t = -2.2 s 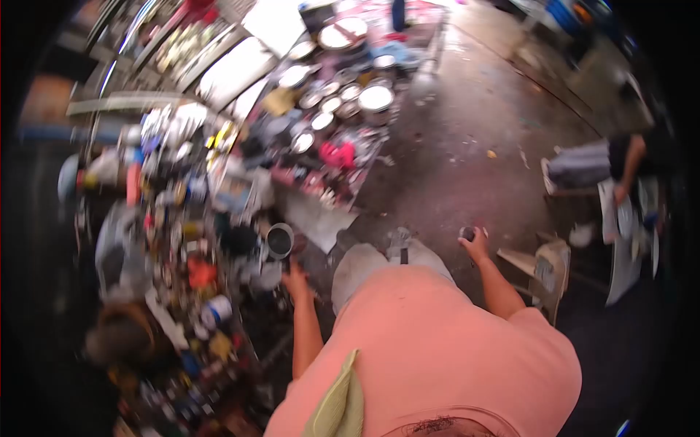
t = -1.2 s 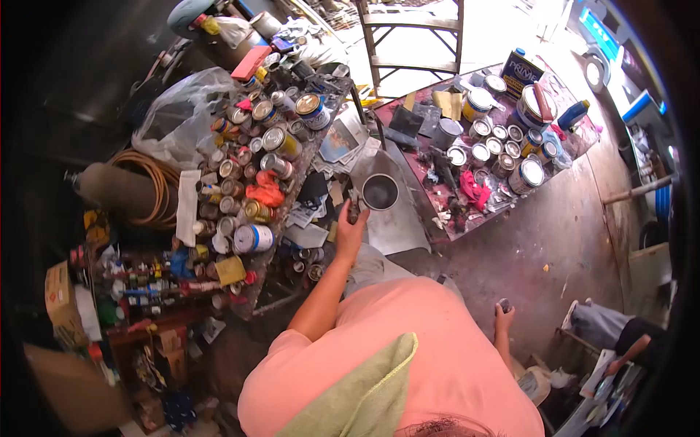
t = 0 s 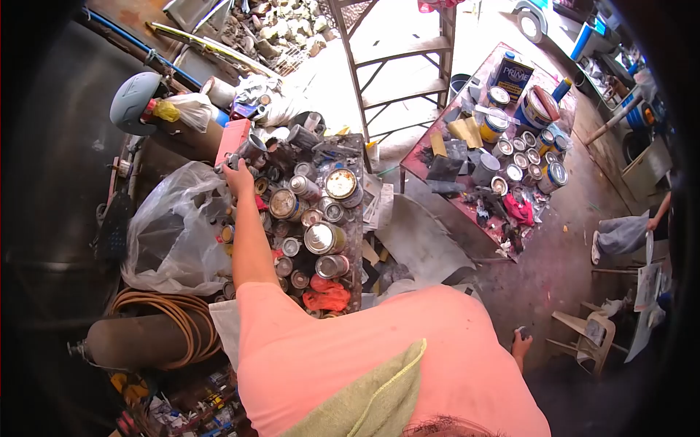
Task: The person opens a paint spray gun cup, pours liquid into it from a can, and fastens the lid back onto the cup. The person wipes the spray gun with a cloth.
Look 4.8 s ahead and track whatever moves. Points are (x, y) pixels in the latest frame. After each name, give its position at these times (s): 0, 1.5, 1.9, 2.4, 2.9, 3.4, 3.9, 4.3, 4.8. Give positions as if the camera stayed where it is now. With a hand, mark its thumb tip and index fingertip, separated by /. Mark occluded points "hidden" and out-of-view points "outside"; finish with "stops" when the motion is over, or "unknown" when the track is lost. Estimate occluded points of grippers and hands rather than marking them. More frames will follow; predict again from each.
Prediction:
metal paint spray gun with cup: (247, 152) (284, 171) (539, 271) (589, 308) (589, 226) (589, 194) (561, 228) (552, 253) (560, 253)
round spray gun cup lid: (522, 332) (521, 340) (520, 354) (512, 374) (536, 369) (590, 323) (619, 265) (617, 196) (599, 130)
left hand: (241, 158)/(222, 164) (300, 180)/(305, 200) (536, 284)/(532, 290) (586, 311)/(590, 294) (585, 230)/(583, 235) (587, 201)/(586, 207) (565, 236)/(556, 238) (557, 258)/(556, 265) (566, 252)/(564, 258)
right hand: (516, 330)/(530, 333) (519, 338)/(529, 343) (523, 351)/(527, 356) (521, 369)/(517, 376) (546, 361)/(541, 370) (596, 315)/(594, 323) (622, 261)/(621, 263) (621, 189)/(616, 192) (604, 125)/(598, 127)

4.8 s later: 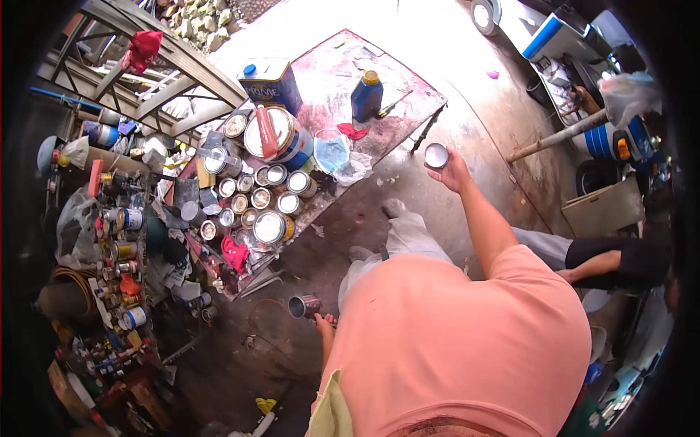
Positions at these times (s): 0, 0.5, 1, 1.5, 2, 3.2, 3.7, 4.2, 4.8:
metal paint spray gun with cup: (307, 308) (347, 316) (369, 298) (393, 283) (387, 291) (479, 324) (477, 317) (481, 310) (477, 304)
round spray gun cup lid: (435, 155) (403, 123) stops
dark blue rectangular PRIME can: (271, 86) (271, 86) (271, 86) (262, 78) (278, 31) (462, 323) (466, 325) (463, 311) (459, 290)
left hand: (312, 310)/(322, 314) (346, 311)/(359, 310) (376, 296)/(388, 290) (403, 278)/(408, 276) (401, 287)/(401, 287) (497, 323)/(487, 324) (494, 317)/(483, 321) (495, 308)/(489, 317) (491, 302)/(483, 319)
right hand: (448, 146)/(432, 149) (415, 101)/(416, 117) (295, 77)/(296, 47) (265, 82)/(272, 52) (280, 21)/outside (500, 307)/(506, 355) (503, 311)/(508, 357) (499, 298)/(505, 348) (495, 279)/(498, 329)

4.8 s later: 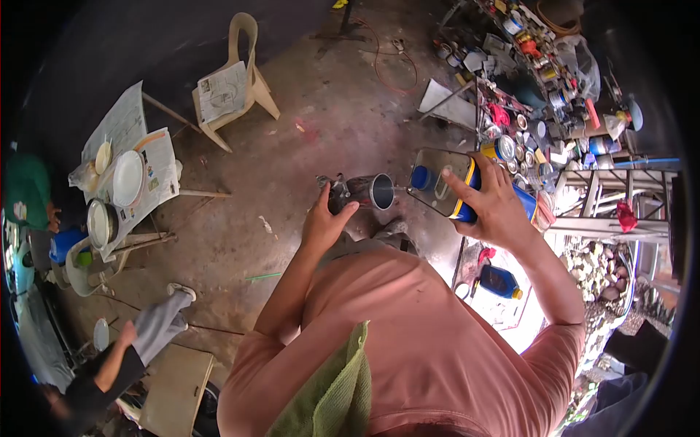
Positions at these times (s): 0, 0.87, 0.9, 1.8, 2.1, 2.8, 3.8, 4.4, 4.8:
metal paint spray gun with cup: (364, 192) (444, 181) (444, 182) (458, 194) (460, 203) (429, 232) (446, 217) (432, 206) (432, 211)
dark blue rectangular PRIME can: (459, 188) (593, 247) (599, 252) (529, 251) (542, 248) hidden hidden hidden hidden
left hand: (355, 204)/(326, 184) (443, 196)/(433, 182) (444, 196)/(434, 182) (454, 206)/(440, 184) (451, 212)/(441, 190) (426, 247)/(422, 215) (446, 226)/(444, 197) (428, 212)/(435, 184) (423, 213)/(427, 185)
right hand: (464, 219)/(447, 173) (614, 271)/(632, 277) (619, 274)/(636, 284) (540, 254)/(551, 276) (577, 239)/(574, 244) (404, 185)/(403, 205) (445, 177)/(437, 196) (439, 180)/(425, 175) (448, 180)/(430, 171)

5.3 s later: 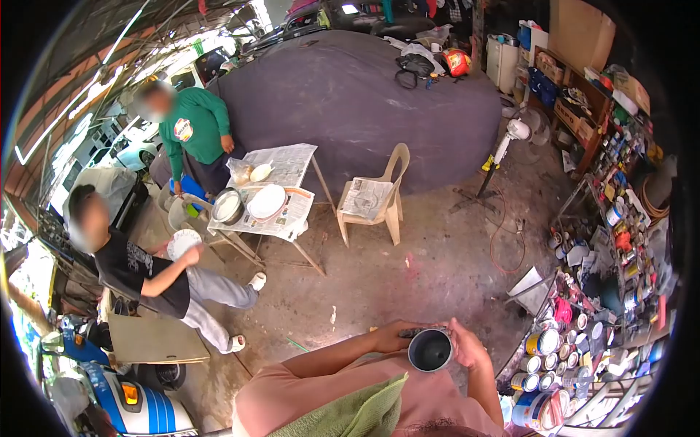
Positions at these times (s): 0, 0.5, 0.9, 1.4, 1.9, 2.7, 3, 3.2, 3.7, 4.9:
metal paint spray gun with cup: (428, 347) (445, 335) (463, 347) (457, 340) (461, 351) (398, 315) (385, 308) (398, 311) (429, 323) (424, 331)
round spray gun cup lid: hidden hidden hidden outside (446, 413) (431, 311) (394, 303) (406, 301) (444, 315) (440, 324)
left hand: (420, 344)/(435, 326) (425, 336)/(428, 320) (444, 342)/(445, 332) (447, 341)/(445, 337) (451, 351)/(444, 349) (385, 318)/(383, 305) (376, 313)/(372, 303) (390, 316)/(388, 309) (415, 323)/(413, 320) (412, 333)/(410, 328)
right hand: (446, 328)/(437, 320) (470, 335)/(473, 326) (479, 364)/(482, 358) outside/(444, 436) outside (426, 322)/(440, 317) (392, 316)/(401, 307) (402, 314)/(411, 303) (436, 314)/(444, 296) (437, 331)/(444, 312)

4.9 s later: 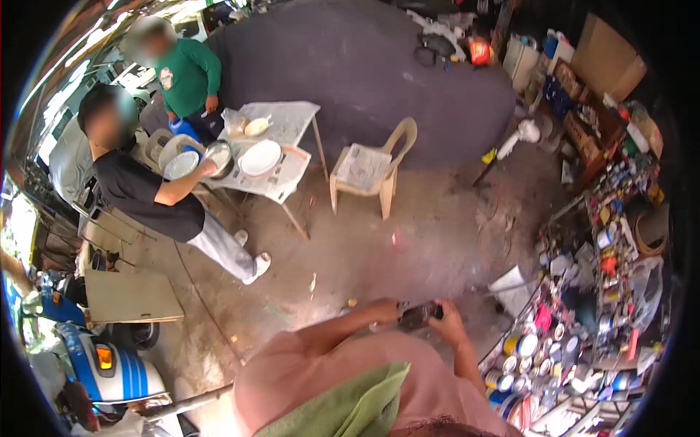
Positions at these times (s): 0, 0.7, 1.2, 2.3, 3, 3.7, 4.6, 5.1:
metal paint spray gun with cup: (415, 317) (418, 313) (413, 310) (420, 311) (420, 303) (425, 298) (429, 292) (433, 294)
round spray gun cup lid: (433, 312) (438, 308) (431, 305) (441, 305) (440, 300) (440, 300) (473, 283) (451, 296)
left hand: (402, 317)/(399, 311) (405, 312)/(400, 305) (402, 314)/(397, 300) (403, 313)/(403, 296) (404, 308)/(403, 290) (412, 302)/(409, 285) (416, 294)/(415, 277) (417, 301)/(416, 286)
right hand: (429, 319)/(438, 301) (432, 314)/(440, 295) (423, 312)/(438, 298) (434, 314)/(449, 294) (433, 312)/(447, 292) (436, 310)/(448, 290) (466, 295)/(481, 277) (444, 308)/(457, 288)

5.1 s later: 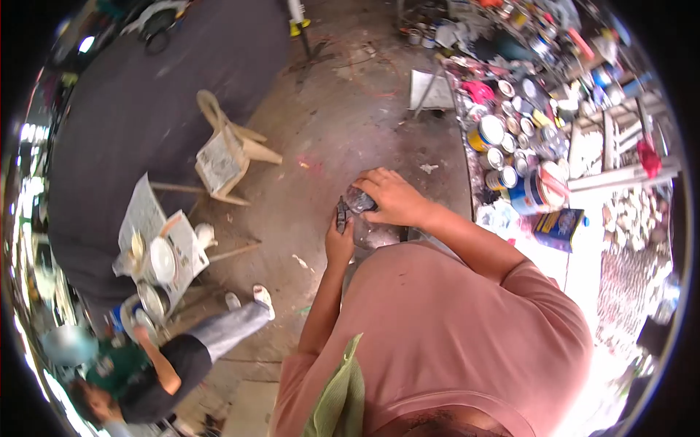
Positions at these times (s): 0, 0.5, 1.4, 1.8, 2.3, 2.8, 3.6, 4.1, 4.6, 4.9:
metal paint spray gun with cup: (352, 205) (325, 188) (350, 139) (390, 128) (426, 120) (428, 80) (421, 50) (416, 58) (367, 63) (331, 70)
round spray gun cup lid: (362, 197) (326, 176) (343, 118) (387, 107) (423, 102) (425, 67) (421, 43) (412, 48) (355, 60) (311, 74)
red cloth: (649, 158) (649, 158) (649, 158) (649, 158) (649, 158) (649, 158) (649, 158) (655, 132) (572, 43) outside
left hand: (351, 219)/(338, 207) (324, 201)/(323, 203) (344, 150)/(343, 158) (382, 136)/(380, 145) (425, 126)/(419, 132) (427, 85)/(425, 90) (417, 52)/(416, 56) (414, 59)/(414, 67) unknown
right hand: (370, 213)/(359, 185) (392, 215)/(402, 185) (421, 292)/(431, 289) (437, 262)/(433, 263) (462, 235)/(459, 236) (496, 162)/(492, 162) (625, 137)/(624, 141) (652, 120)/(653, 125) unknown

